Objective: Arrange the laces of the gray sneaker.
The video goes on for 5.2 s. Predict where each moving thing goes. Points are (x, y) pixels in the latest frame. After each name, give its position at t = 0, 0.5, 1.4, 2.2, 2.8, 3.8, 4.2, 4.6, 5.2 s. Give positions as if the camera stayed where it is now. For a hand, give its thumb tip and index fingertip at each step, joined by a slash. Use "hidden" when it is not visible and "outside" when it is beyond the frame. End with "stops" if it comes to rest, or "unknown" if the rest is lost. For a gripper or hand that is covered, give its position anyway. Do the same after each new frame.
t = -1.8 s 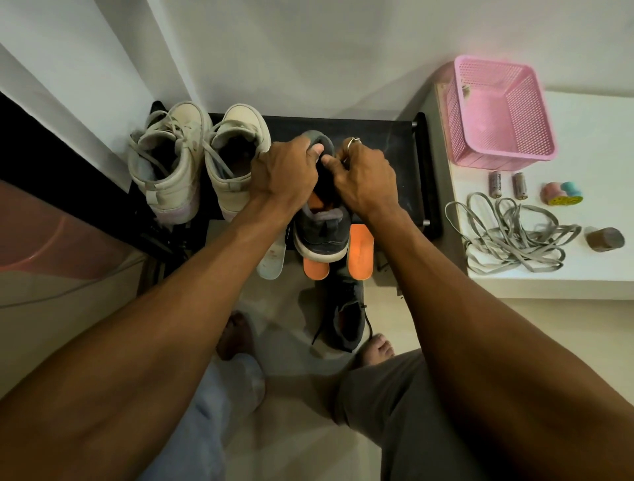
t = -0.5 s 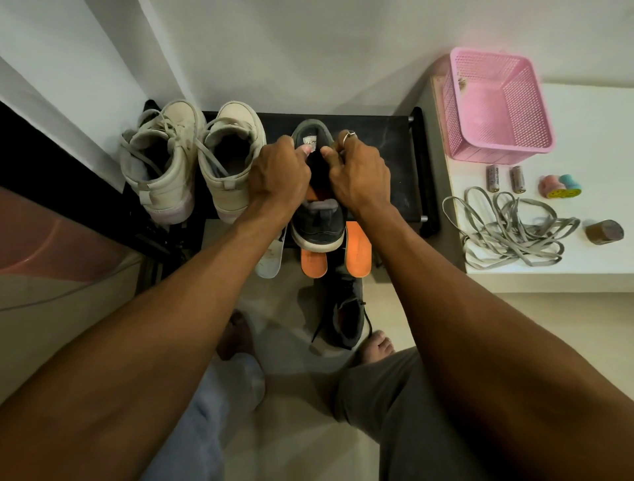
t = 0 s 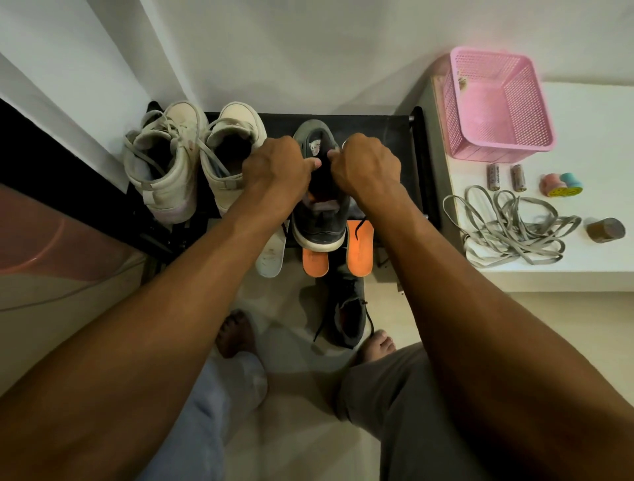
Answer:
left hand: (318, 154)/(288, 159) (298, 173)/(282, 177) (316, 131)/(316, 135) (307, 109)/(296, 127) (302, 110)/(300, 120) (312, 123)/(313, 130) (327, 167)/(328, 177) (336, 189)/(315, 194) (304, 164)/(289, 154)
right hand: (333, 148)/(346, 159) (340, 160)/(345, 154) (315, 122)/(323, 145) (306, 106)/(311, 134) (324, 100)/(316, 103) (331, 159)/(318, 160) (351, 150)/(347, 158) (339, 156)/(349, 161) (336, 161)/(347, 163)

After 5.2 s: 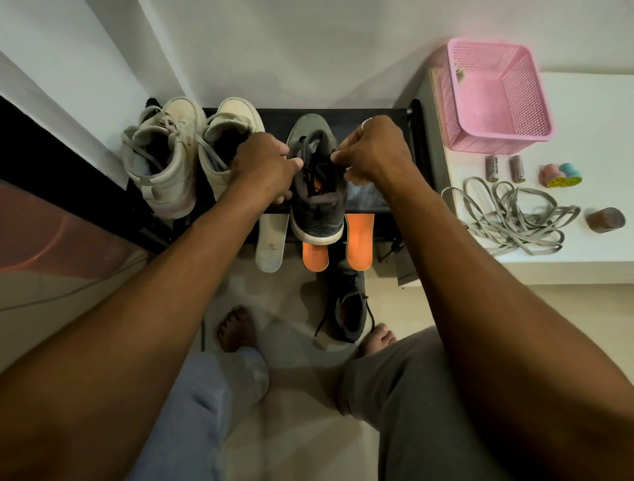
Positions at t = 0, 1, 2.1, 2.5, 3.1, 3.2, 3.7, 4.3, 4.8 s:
gray sneaker with black laces: (316, 181) (317, 181) (301, 170) (300, 163) (294, 154) stops
gray sneaker with black laces: (346, 301) (346, 301) (346, 301) (346, 301) (346, 301) (346, 301) (353, 300) (349, 308) (346, 331)
left hand: (301, 157)/(286, 148) (298, 183)/(297, 173) (287, 159)/(275, 157) (285, 151)/(276, 136) (356, 237)/(345, 245) (362, 263)/(355, 275) (352, 307)/(347, 311) (348, 302)/(338, 303) (347, 301)/(327, 306)
right hand: (334, 154)/(345, 156) (339, 156)/(343, 155) (306, 165)/(315, 158) (308, 163)/(319, 152) (374, 214)/(377, 231) (378, 253)/(383, 263) (368, 292)/(378, 299) (355, 302)/(363, 298) (367, 302)/(375, 310)

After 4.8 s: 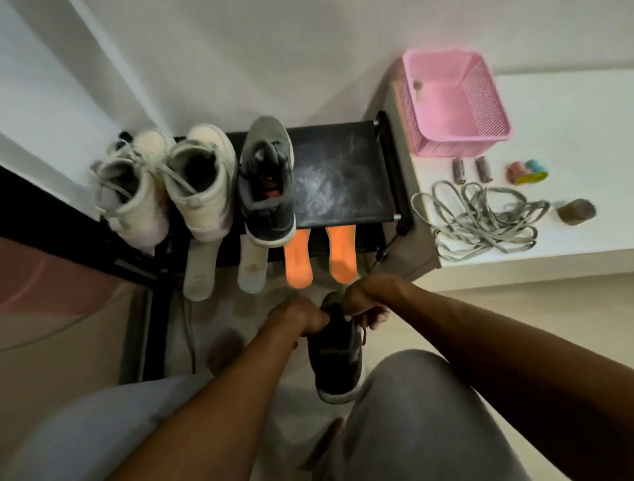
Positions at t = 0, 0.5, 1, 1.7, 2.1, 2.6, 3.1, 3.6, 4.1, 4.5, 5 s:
gray sneaker with black laces: (335, 347) (334, 318) (355, 207) (340, 202) (341, 202) (343, 203) (345, 209) (344, 207) (342, 201) (347, 205) (348, 205)
left hand: (330, 316)/(311, 323) (318, 277)/(290, 298) (345, 156)/(325, 182) (313, 160)/(327, 146) (332, 176)/(345, 170) (329, 172)/(333, 168) (343, 169)/(325, 187) (332, 170)/(322, 180) (329, 149)/(340, 138) (336, 165)/(342, 156) (334, 166)/(335, 181)
right hand: (350, 315)/(359, 323) (361, 287)/(377, 310) (373, 162)/(389, 184) (354, 164)/(357, 144) (351, 171)/(351, 171) (358, 176)/(359, 162) (358, 171)/(365, 168) (359, 178)/(367, 172) (366, 168)/(370, 159) (355, 176)/(366, 170) (352, 170)/(345, 167)

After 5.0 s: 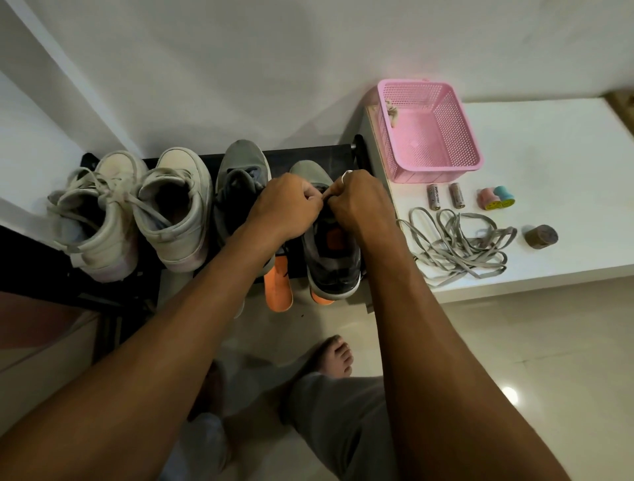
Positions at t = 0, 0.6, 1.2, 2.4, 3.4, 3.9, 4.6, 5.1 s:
gray sneaker with black laces: (328, 231) (329, 228) (330, 228) (317, 220) (306, 216) (309, 218) (320, 222) (318, 224)
left hand: (313, 198)/(314, 211) (301, 188)/(302, 203) (325, 208)/(307, 196) (302, 206)/(301, 196) (292, 169)/(280, 194) (299, 162)/(285, 193) (304, 198)/(295, 202) (298, 178)/(286, 191)
right hand: (331, 200)/(323, 197) (353, 186)/(355, 192) (337, 210)/(338, 201) (311, 192)/(308, 189) (311, 198)/(326, 200) (318, 175)/(331, 188) (330, 181)/(337, 186) (332, 178)/(339, 184)

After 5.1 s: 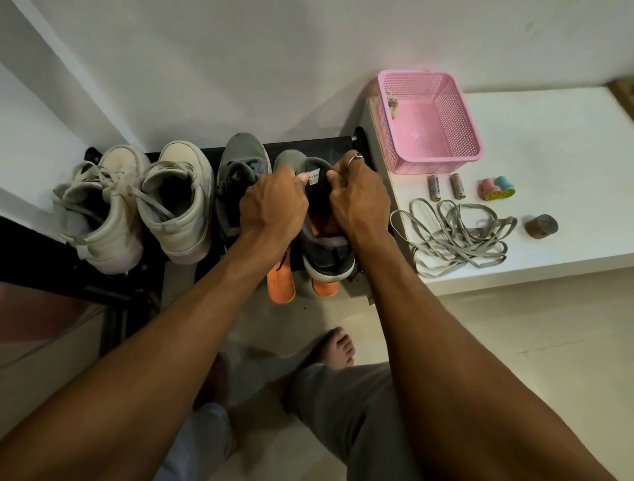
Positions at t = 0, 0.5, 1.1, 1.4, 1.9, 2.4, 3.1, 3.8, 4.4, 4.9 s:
left hand: (298, 170)/(287, 183) (309, 180)/(288, 194) (323, 184)/(311, 201) (325, 171)/(325, 178) (322, 150)/(316, 154) (316, 135)/(308, 160) (321, 133)/(324, 134) (338, 158)/(334, 164) (325, 209)/(322, 204) (314, 203)/(301, 202)
right hand: (332, 170)/(340, 176) (335, 171)/(352, 184) (336, 182)/(340, 191) (331, 173)/(332, 175) (332, 151)/(328, 155) (319, 156)/(324, 148) (331, 130)/(333, 122) (332, 130)/(331, 116) (336, 187)/(334, 189) (322, 207)/(323, 199)

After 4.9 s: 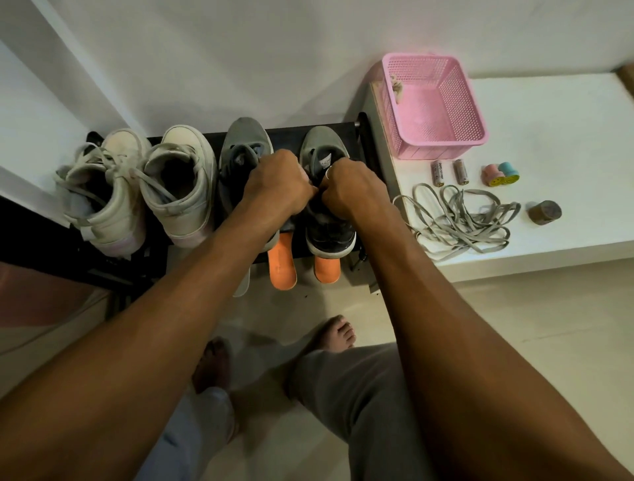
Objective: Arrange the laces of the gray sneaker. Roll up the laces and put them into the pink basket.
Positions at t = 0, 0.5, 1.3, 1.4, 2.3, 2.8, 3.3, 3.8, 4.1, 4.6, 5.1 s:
gray sneaker with black laces: (326, 193) (328, 192) (328, 192) (329, 191) (317, 171) stops
left hand: (317, 187)/(304, 186) (316, 175)/(305, 164) (317, 174)/(297, 155) (319, 177)/(297, 160) (308, 172)/(296, 178) (303, 173)/(295, 176) (273, 189)/(266, 169) (200, 224)/(188, 182) (121, 254)/(121, 195) (142, 304)/(114, 180) (427, 229)/(410, 195)
right hand: (325, 190)/(326, 183) (350, 159)/(352, 153) (344, 172)/(349, 175) (352, 173)/(353, 166) (327, 169)/(339, 170) (329, 169)/(338, 163) (332, 172)/(334, 152) (323, 244)/(323, 205) (325, 216)/(326, 151) (356, 226)/(344, 117) (496, 173)/(483, 144)

